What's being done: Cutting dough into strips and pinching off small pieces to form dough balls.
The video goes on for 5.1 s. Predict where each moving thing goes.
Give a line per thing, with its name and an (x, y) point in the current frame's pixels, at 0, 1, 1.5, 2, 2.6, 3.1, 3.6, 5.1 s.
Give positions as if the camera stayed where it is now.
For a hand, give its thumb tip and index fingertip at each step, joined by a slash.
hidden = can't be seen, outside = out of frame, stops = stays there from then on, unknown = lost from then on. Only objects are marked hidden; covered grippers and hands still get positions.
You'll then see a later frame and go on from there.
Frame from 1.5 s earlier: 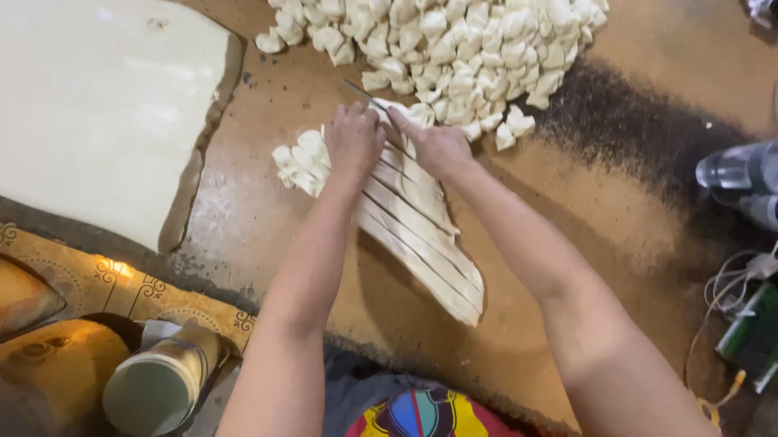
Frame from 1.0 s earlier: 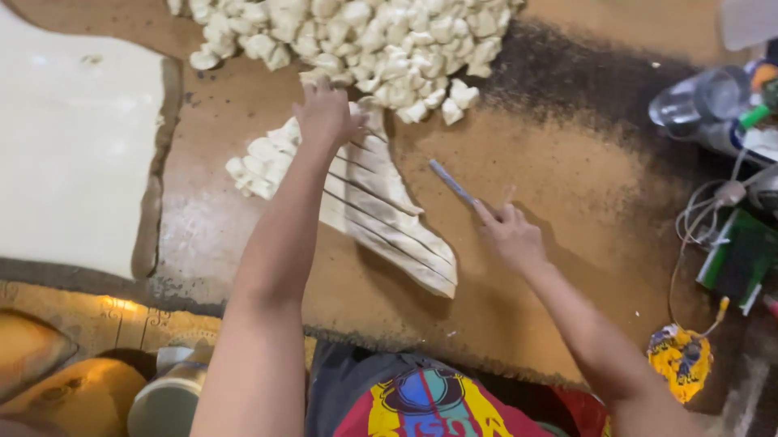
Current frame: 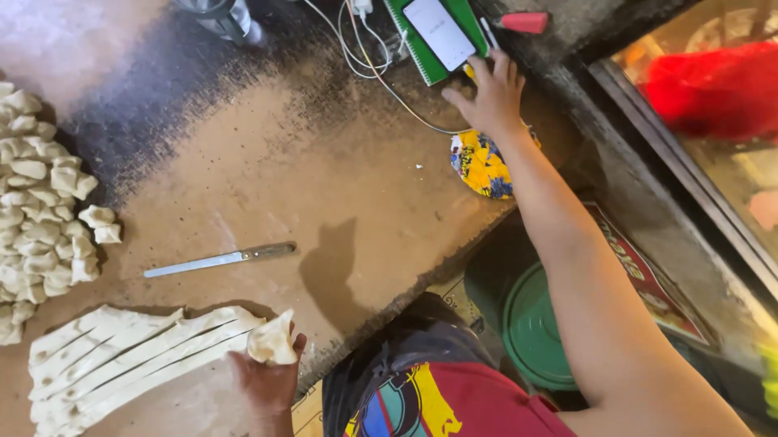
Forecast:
short dough strip: (272, 340) (235, 372) outside outside outside outside outside outside
left hand: (228, 355)/(263, 325) (242, 392)/(226, 348) outside/(101, 433) outside outside outside outside outside
right hand: (445, 93)/(469, 61) (302, 275)/(297, 266) outside outside outside outside outside outside

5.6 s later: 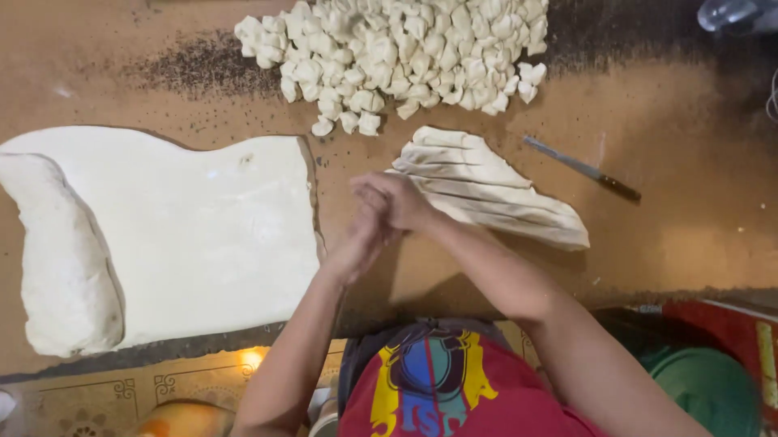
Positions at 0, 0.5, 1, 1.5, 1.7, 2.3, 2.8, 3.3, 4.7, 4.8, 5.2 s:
short dough strip: (439, 182) (481, 142) (428, 212) (381, 220) (360, 224) (395, 235) (365, 217) (365, 227) (391, 242) (391, 228) (389, 211)
left hand: (372, 200)/(399, 195) (417, 280)/(402, 252) (421, 234)/(412, 214) (383, 253)/(373, 256) (373, 234)/(326, 174) (394, 260)/(387, 265) (369, 215)/(372, 214) (366, 233)/(371, 192) (382, 251)/(389, 194) (395, 231)/(396, 216) (370, 242)/(375, 192)
right hand: (359, 200)/(349, 186) (482, 145)/(492, 139) (423, 233)/(431, 219) (331, 232)/(344, 254) (349, 227)/(345, 211) (385, 216)/(401, 219) (352, 229)/(357, 212) (366, 234)/(361, 230) (376, 252)/(384, 247) (387, 233)/(382, 226) (388, 218)/(391, 180)

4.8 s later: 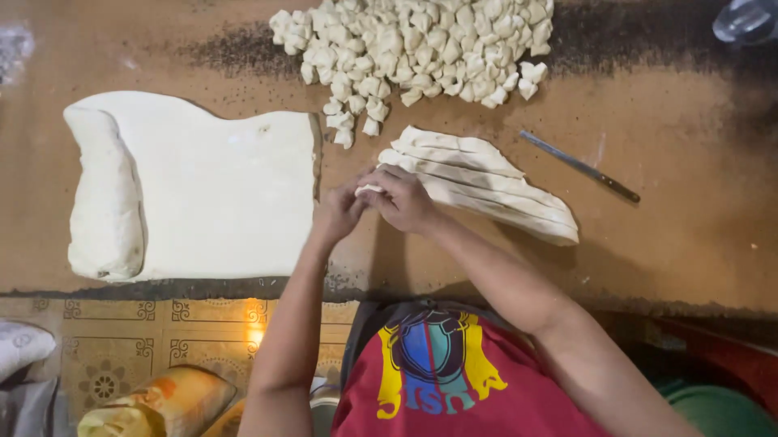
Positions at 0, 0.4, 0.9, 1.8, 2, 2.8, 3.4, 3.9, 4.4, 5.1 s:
flat dough strip: (447, 142) (447, 142) (447, 142) (447, 142) (464, 146) (361, 210) (331, 168) (362, 178) (366, 188) (342, 186)
left hand: (374, 195)/(377, 182) (351, 205)/(356, 157) (371, 191)/(379, 176) (405, 128)/(410, 87) (402, 145)/(398, 143) (363, 226)/(364, 203) (342, 175)/(332, 174) (355, 205)/(350, 172) (361, 203)/(363, 205) (341, 185)/(348, 171)
right hand: (361, 191)/(357, 185) (369, 183)/(371, 147) (366, 160)/(386, 131) (388, 94)/(387, 102) (509, 153)/(517, 152) (334, 209)/(344, 198) (321, 173)/(320, 161) (374, 176)/(372, 138) (364, 161)/(384, 154) (333, 198)/(324, 185)

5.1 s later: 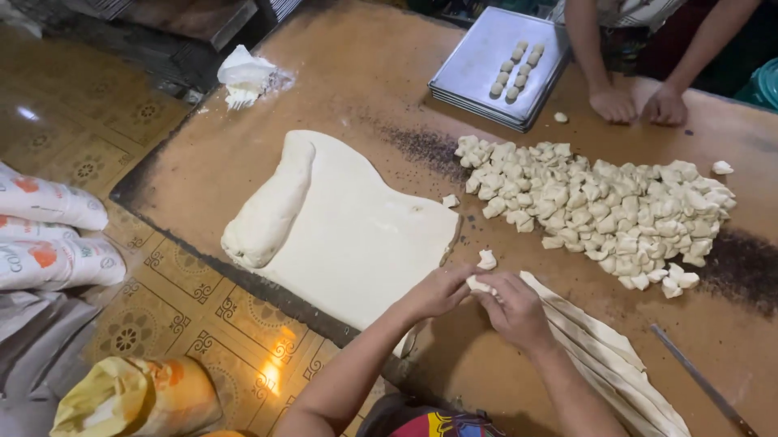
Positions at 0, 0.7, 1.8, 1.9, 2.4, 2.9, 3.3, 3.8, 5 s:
flat dough strip: (481, 285) (479, 276) (475, 253) (462, 271) (500, 282) (430, 258) (464, 261) (494, 293) (483, 303)
left hand: (476, 283)/(487, 275) (479, 279)/(491, 280) (447, 280)/(480, 232) (460, 284)/(492, 240) (505, 304)/(504, 292) (439, 219)/(440, 214) (469, 269)/(477, 269) (502, 305)/(506, 308) (478, 316)/(460, 322)
right hand: (473, 292)/(472, 277) (493, 273)/(508, 240) (474, 267)/(486, 249) (455, 276)/(452, 264) (512, 284)/(523, 244) (447, 293)/(444, 266) (460, 268)/(463, 252) (485, 265)/(512, 258) (483, 281)/(497, 293)

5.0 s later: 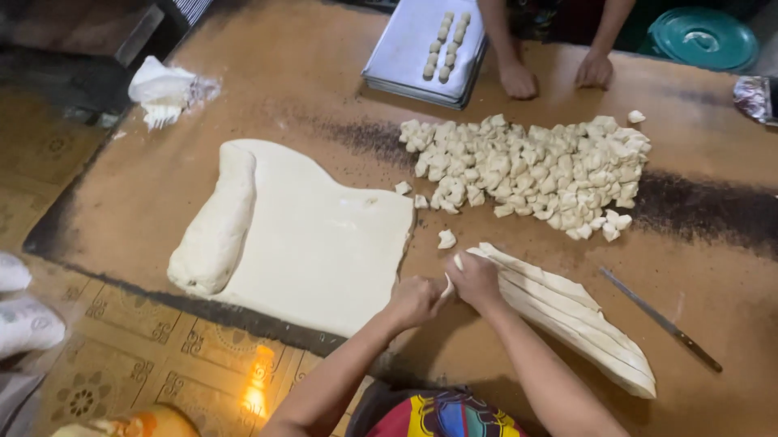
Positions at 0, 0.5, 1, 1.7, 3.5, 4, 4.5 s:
flat dough strip: (450, 282) (413, 268) (347, 213) (459, 267) hidden hidden hidden
left hand: (447, 294)/(432, 305) (415, 288)/(426, 260) (357, 246)/(342, 192) (444, 295)/(443, 294) unknown
right hand: (446, 261)/(462, 269) (389, 219)/(398, 159) (323, 230)/(324, 194) (445, 261)/(458, 268) (575, 277)/(574, 264) (725, 285)/(705, 266) (580, 303)/(590, 305)

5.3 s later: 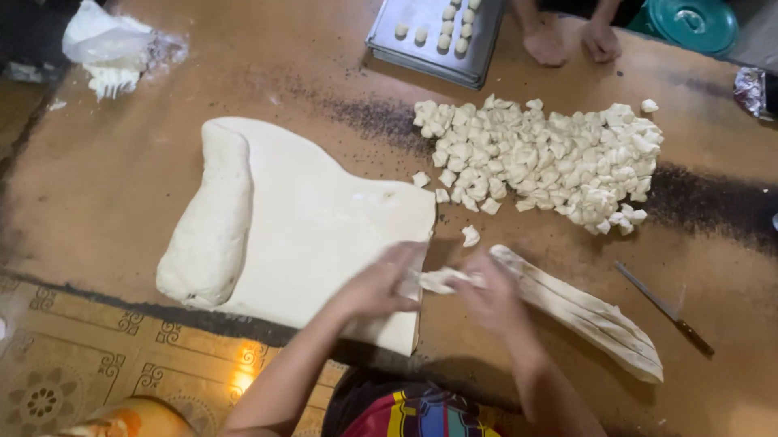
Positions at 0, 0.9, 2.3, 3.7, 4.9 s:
long dough strip: (438, 280) (450, 265) (435, 254) (433, 257) (429, 273)
left hand: (419, 316)/(432, 251) (445, 269)/(446, 254) (426, 263)/(434, 261) (432, 259)/(433, 267) (416, 291)/(444, 290)
right hand: (449, 278)/(461, 275) (453, 282)/(447, 257) (417, 266)/(435, 253) (428, 262)/(427, 246) (419, 242)/(432, 237)

